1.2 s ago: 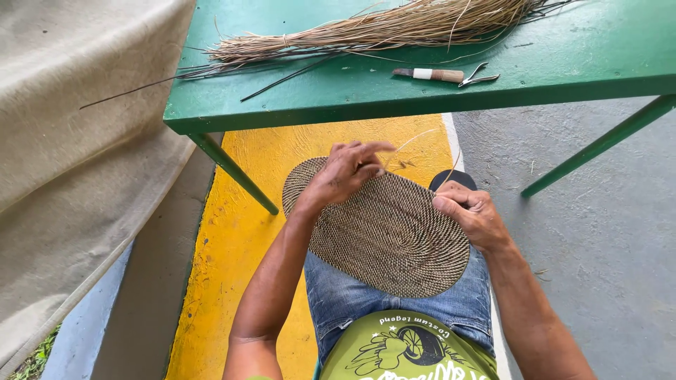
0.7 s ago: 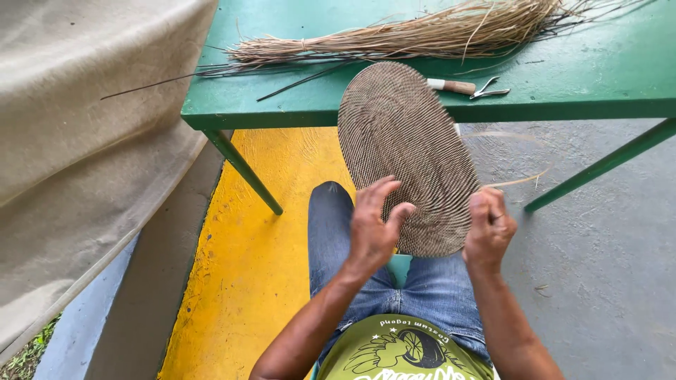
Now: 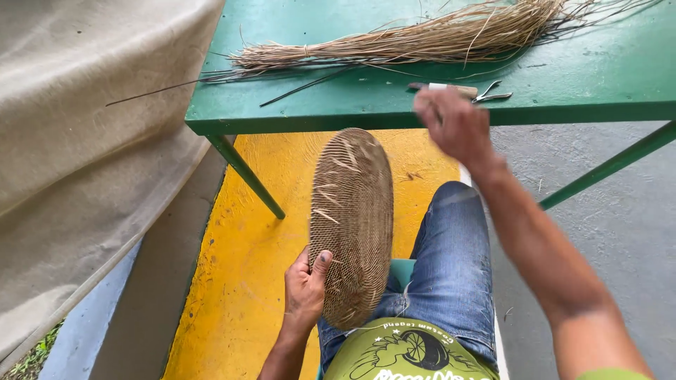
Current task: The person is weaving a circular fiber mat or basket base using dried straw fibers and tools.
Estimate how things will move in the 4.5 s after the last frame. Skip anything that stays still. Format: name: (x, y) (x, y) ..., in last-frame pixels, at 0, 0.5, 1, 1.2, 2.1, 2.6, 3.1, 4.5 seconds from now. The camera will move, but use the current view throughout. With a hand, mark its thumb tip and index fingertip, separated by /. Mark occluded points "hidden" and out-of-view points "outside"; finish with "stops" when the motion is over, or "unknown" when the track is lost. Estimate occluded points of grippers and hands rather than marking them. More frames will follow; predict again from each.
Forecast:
oval woven straw mat: (352, 227) (391, 234) (414, 188) (423, 190) (444, 197) (446, 199) (435, 216) (435, 218)
knife with white-taped wooden handle: (444, 89) (444, 89) (444, 94) (454, 86) (524, 101) (523, 68) hidden (482, 234)
small metal nippers: (490, 95) (490, 95) (490, 95) (490, 95) (501, 106) (499, 74) (513, 65) (513, 65)
left hand: (328, 250)/(335, 243) (367, 248)/(373, 234) (387, 222)/(390, 206) (398, 224)/(399, 209) (422, 230)/(421, 217) (424, 233)/(422, 215) (434, 242)/(435, 212) (435, 249)/(440, 222)
right hand: (416, 111)/(420, 106) (422, 68)/(426, 56) (446, 100)/(444, 88) (456, 90)/(454, 82) (509, 106)/(514, 95) (508, 74)/(518, 68) (500, 238)/(498, 218) (459, 241)/(463, 212)

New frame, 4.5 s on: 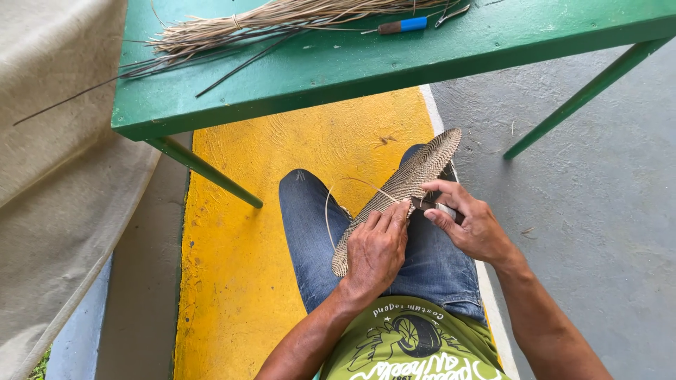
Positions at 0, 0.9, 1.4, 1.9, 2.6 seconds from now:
knife with white-taped wooden handle: (444, 210) (441, 210) (512, 165) (454, 206) (446, 203)
right hand: (427, 216)/(427, 185) (426, 218)/(428, 185) (506, 174)/(505, 167) (438, 212)/(445, 172) (443, 213)/(432, 191)

